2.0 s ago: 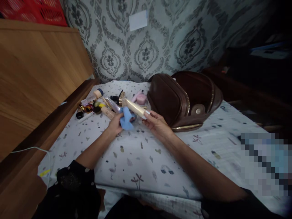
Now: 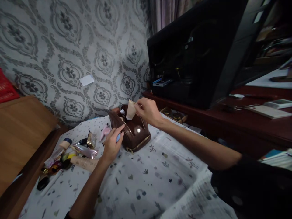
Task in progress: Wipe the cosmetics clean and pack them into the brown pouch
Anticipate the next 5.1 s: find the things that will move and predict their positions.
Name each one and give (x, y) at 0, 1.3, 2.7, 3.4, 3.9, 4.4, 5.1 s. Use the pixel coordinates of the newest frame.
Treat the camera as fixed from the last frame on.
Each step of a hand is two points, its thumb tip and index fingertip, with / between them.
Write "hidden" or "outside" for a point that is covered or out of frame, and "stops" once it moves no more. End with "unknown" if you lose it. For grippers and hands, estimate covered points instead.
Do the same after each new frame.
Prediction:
blue cleaning cloth: (119, 138) (117, 140) (118, 140) (116, 142) (106, 155) (100, 162) (101, 162)
left hand: (123, 133)/(125, 125) (122, 136)/(123, 126) (122, 136)/(122, 125) (121, 137)/(122, 126) (110, 153)/(111, 146) (108, 167)/(111, 164) (97, 161)/(99, 156)
right hand: (135, 105)/(134, 109) (124, 115)/(126, 114) (126, 119)/(125, 116) (128, 122)/(127, 118) (107, 142)/(102, 140) (109, 153)/(106, 147) (109, 157)/(103, 153)

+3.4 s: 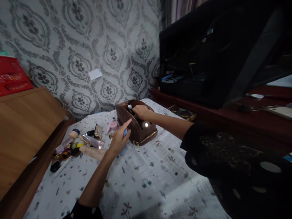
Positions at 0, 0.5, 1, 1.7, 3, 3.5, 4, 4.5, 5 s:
blue cleaning cloth: (125, 134) (114, 146) (108, 152) (108, 152) (108, 126) (108, 148) (111, 152) (111, 154) (110, 154)
small pink jar: (114, 125) (114, 125) (114, 125) (114, 125) (110, 125) (110, 143) (113, 148) (114, 149) (115, 148)
left hand: (130, 130)/(131, 120) (118, 144)/(119, 138) (116, 158)/(119, 155) (106, 151)/(107, 146) (112, 127)/(107, 124) (112, 145)/(108, 140) (115, 148)/(111, 148) (108, 143)/(109, 149) (115, 156)/(111, 143)
right hand: (136, 116)/(135, 113) (117, 133)/(112, 131) (116, 145)/(113, 140) (116, 148)/(111, 144) (120, 145)/(118, 140) (117, 147)/(112, 139) (113, 156)/(111, 146) stops

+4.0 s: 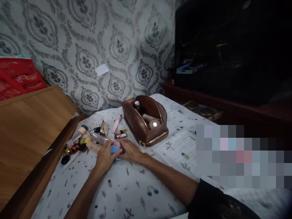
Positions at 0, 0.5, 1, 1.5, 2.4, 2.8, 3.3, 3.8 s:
blue cleaning cloth: (115, 151) (114, 154) (114, 153) (113, 153) (111, 149) (113, 147) (113, 148) (113, 159)
small pink jar: (117, 147) (118, 148) (119, 148) (120, 147) (118, 151) (118, 151) (119, 153) (119, 153)
left hand: (119, 148)/(115, 146) (112, 142)/(113, 148) (119, 155)/(115, 142) (112, 152)/(114, 149) (112, 150)/(113, 144) (113, 149)/(114, 143) (110, 147)/(113, 141) (113, 149)/(114, 151)
right hand: (116, 156)/(115, 144) (118, 156)/(115, 142) (117, 156)/(116, 144) (120, 155)/(118, 142) (117, 156)/(114, 144) (117, 157)/(115, 145) (117, 162)/(118, 151) (118, 162)/(118, 151)

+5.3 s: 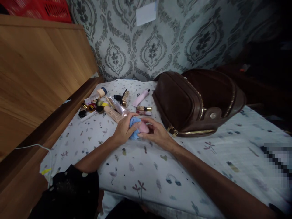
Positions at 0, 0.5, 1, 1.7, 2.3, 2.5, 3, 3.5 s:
blue cleaning cloth: (134, 127) (132, 127) (135, 122) (134, 125) (132, 128) (133, 126) (171, 101) (189, 90)
small pink jar: (143, 127) (139, 131) (144, 123) (142, 121) (143, 121) (146, 118) (206, 82) (223, 73)
left hand: (139, 122)/(138, 116) (134, 114)/(133, 122) (147, 135)/(141, 113) (144, 130)/(140, 121) (142, 127)/(136, 128) (146, 126)/(139, 124) (192, 99)/(173, 99) (212, 87)/(196, 87)
right hand: (137, 135)/(138, 122) (140, 138)/(137, 123) (143, 126)/(143, 118) (140, 128)/(145, 114) (139, 130)/(145, 114) (145, 128)/(147, 109) (211, 94)/(222, 62) (232, 79)/(237, 63)

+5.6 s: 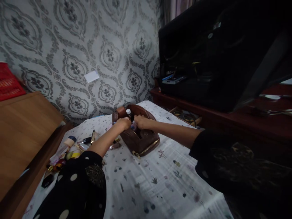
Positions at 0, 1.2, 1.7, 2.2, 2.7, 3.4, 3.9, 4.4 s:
blue cleaning cloth: (133, 126) hidden hidden (132, 123) (124, 124) (120, 134) (120, 144) (98, 151)
left hand: (129, 126)/(129, 124) (131, 125)/(131, 123) (131, 125)/(131, 123) (132, 125)/(131, 122) (122, 124)/(126, 120) (118, 138)/(127, 127) (118, 147)/(121, 130) (97, 155)/(98, 144)
right hand: (134, 127)/(135, 120) (132, 113)/(130, 110) (133, 113)/(131, 111) (135, 112)/(131, 111) (130, 124)/(133, 126) (132, 141)/(133, 129) (138, 148)/(133, 133) (118, 164)/(111, 163)

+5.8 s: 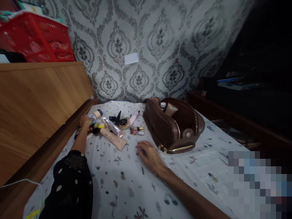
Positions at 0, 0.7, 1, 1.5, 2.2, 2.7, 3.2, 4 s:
blue cleaning cloth: hidden (96, 118) (97, 119) (98, 122) (106, 120) (116, 123) (126, 132) (119, 142)
round clear compact with pink powder: hidden hidden hidden hidden hidden (124, 125) (131, 131) (135, 153)
right hand: (140, 150)/(135, 148) (140, 149)/(135, 149) (140, 150)/(135, 149) (140, 150)/(135, 149) (140, 150)/(135, 149) (140, 150)/(136, 150) (141, 146)/(138, 140) (138, 137)/(134, 135)

